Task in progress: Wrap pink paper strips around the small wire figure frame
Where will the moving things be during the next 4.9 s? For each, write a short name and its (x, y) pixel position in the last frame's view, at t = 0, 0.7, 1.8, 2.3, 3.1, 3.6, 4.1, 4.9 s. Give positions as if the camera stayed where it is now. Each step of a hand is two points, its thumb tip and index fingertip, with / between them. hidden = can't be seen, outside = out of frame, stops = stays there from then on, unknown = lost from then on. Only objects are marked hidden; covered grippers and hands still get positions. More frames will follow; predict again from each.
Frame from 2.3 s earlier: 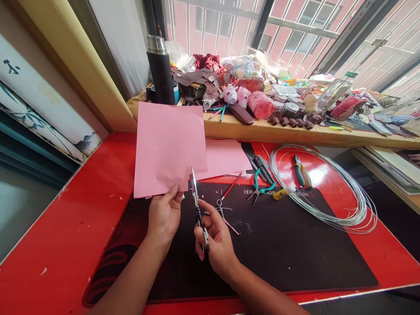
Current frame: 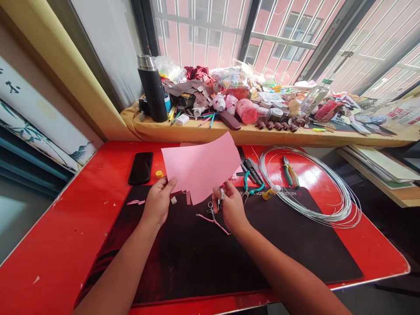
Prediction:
metal scissors: (220, 198) (214, 182) (211, 180) (222, 190) (232, 197) (199, 168) (193, 169) (194, 170)
small pink paper strip: hidden hidden hidden hidden (189, 191) (186, 189) (188, 189) (211, 205)
left hand: (179, 176)/(178, 176) (192, 179)/(191, 163) (179, 172)/(186, 173) (186, 177)/(193, 178) (188, 190)/(193, 189) (189, 188)/(188, 186) (190, 189)/(190, 188) (208, 205)/(212, 204)
right hand: (212, 186)/(214, 184) (211, 172)/(213, 164) (209, 169)/(212, 165) (216, 179)/(216, 173) (229, 208)/(228, 191) (200, 180)/(198, 168) (194, 183)/(194, 175) (214, 207)/(211, 206)

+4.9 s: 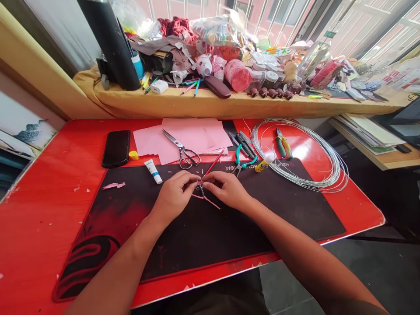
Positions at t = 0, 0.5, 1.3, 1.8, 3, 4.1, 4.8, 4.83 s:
small pink paper strip: (200, 181) (205, 176) (207, 184) (207, 185) (207, 185) (198, 180) (172, 161) (172, 161)
small wire figure frame: (203, 194) (203, 194) (203, 193) (203, 191) (202, 188) (193, 196) stops
left hand: (197, 182)/(201, 181) (190, 174)/(193, 173) (195, 184)/(196, 185) (198, 186)/(200, 188) (194, 185)/(200, 186) (195, 180)/(195, 187) (171, 162)/(176, 169) (171, 162)/(176, 169)
right hand: (203, 183)/(200, 182) (212, 175)/(211, 179) (215, 182)/(215, 187) (215, 183)/(216, 188) (215, 183)/(216, 190) (205, 177)/(204, 182) (185, 162)/(185, 158) (185, 161)/(185, 158)

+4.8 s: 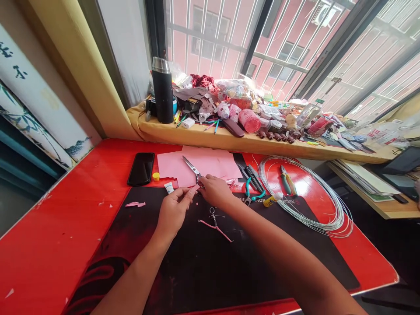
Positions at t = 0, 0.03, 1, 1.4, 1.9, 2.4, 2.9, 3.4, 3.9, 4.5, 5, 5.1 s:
metal scissors: (197, 173) (197, 173) (197, 198) (201, 200) (208, 211) (208, 214) (206, 215) (206, 215) (205, 213) (206, 174) (203, 171) (202, 170)
small pink paper strip: (195, 188) (195, 188) (194, 186) (195, 188) (185, 185) (183, 185) (182, 185) (181, 184) (181, 183) (184, 184) (192, 189) (194, 189)
left hand: (195, 189)/(195, 195) (195, 189)/(196, 195) (192, 187)/(193, 191) (196, 190)/(198, 194) (187, 184)/(187, 190) (185, 183)/(184, 187) (189, 185)/(187, 191) (188, 185)/(185, 190) (186, 183)/(184, 188) (187, 185)/(187, 183) (194, 189)/(190, 190) (194, 189)/(192, 190)
right hand: (200, 188)/(200, 185) (201, 188)/(200, 185) (204, 211)/(201, 199) (202, 215)/(198, 197) (215, 228)/(206, 208) (212, 232)/(204, 210) (211, 234)/(203, 212) (210, 232)/(203, 211) (209, 230)/(203, 209) (206, 186)/(206, 171) (206, 181)/(202, 171) (205, 182)/(202, 173)

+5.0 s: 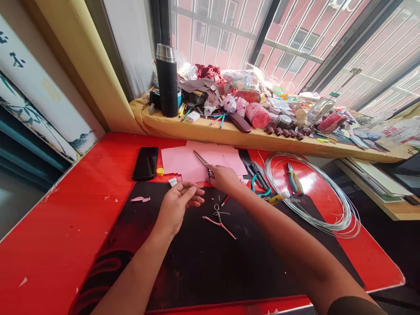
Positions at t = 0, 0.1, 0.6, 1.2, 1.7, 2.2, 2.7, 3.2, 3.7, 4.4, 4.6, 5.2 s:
small pink paper strip: (198, 186) (200, 186) (205, 192) (218, 205) (227, 193) (227, 195) (224, 198) (222, 205) (225, 208) (229, 208) (234, 203) (236, 202)
small wire figure frame: (219, 220) (219, 220) (219, 220) (219, 220) (219, 220) (221, 218) (218, 218) (220, 218) (222, 215) (226, 215) (232, 207) (233, 205)
left hand: (199, 187)/(195, 187) (200, 187)/(197, 186) (206, 191)/(201, 191) (216, 204)/(215, 202) (218, 208)/(219, 208) (219, 205)/(218, 207) (218, 205)/(214, 208) (220, 203)/(214, 205) (220, 200)/(217, 202) (227, 198)/(223, 197) (222, 185)/(212, 173) (235, 204)/(229, 194)
right hand: (211, 177)/(207, 166) (209, 179)/(206, 168) (211, 189)/(208, 189) (223, 203)/(223, 207) (232, 195)/(231, 200) (233, 196)/(231, 201) (230, 200)/(228, 203) (229, 206)/(227, 209) (229, 208)/(230, 214) (231, 210)/(234, 214) (237, 204)/(238, 209) (241, 203)/(241, 208)

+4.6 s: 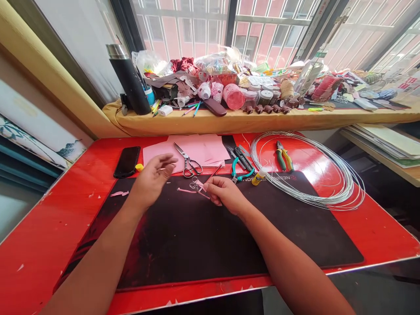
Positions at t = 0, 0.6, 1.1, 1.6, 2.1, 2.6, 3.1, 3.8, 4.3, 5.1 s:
small pink paper strip: (201, 186) (200, 183) (197, 188) (199, 191) (201, 191) (194, 197) (200, 184) (198, 187) (196, 188) (193, 192)
small wire figure frame: (198, 189) (196, 186) (192, 191) (194, 193) (193, 191) (192, 190) (200, 179) (201, 178) (199, 179) (199, 183)
left hand: (178, 167)/(177, 159) (194, 185)/(197, 177) (196, 187)/(196, 181) (198, 190)/(197, 183) (197, 187)/(194, 185) (196, 187)/(195, 184) (191, 185)/(190, 188) (202, 188)/(200, 192) (192, 188)/(193, 192) (184, 190)/(190, 192)
right hand: (201, 185)/(208, 191) (203, 183)/(208, 189) (198, 187)/(203, 194) (198, 186)/(203, 192) (197, 186)/(204, 193) (192, 193)/(199, 199) (203, 179)/(205, 186) (200, 181)/(202, 187) (199, 183)/(200, 189) (196, 189)/(199, 197)

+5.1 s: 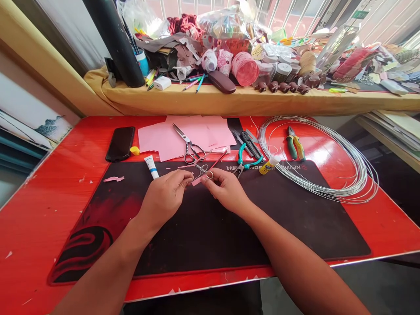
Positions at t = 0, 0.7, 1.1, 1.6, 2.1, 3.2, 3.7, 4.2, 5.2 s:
small pink paper strip: (197, 181) (196, 182) (197, 183) (201, 181) (201, 180) (201, 178) stops
left hand: (187, 178)/(194, 181) (188, 181)/(195, 183) (190, 180)/(196, 185) (197, 179)/(196, 179) (201, 180)/(197, 181) (206, 180)/(202, 186) stops

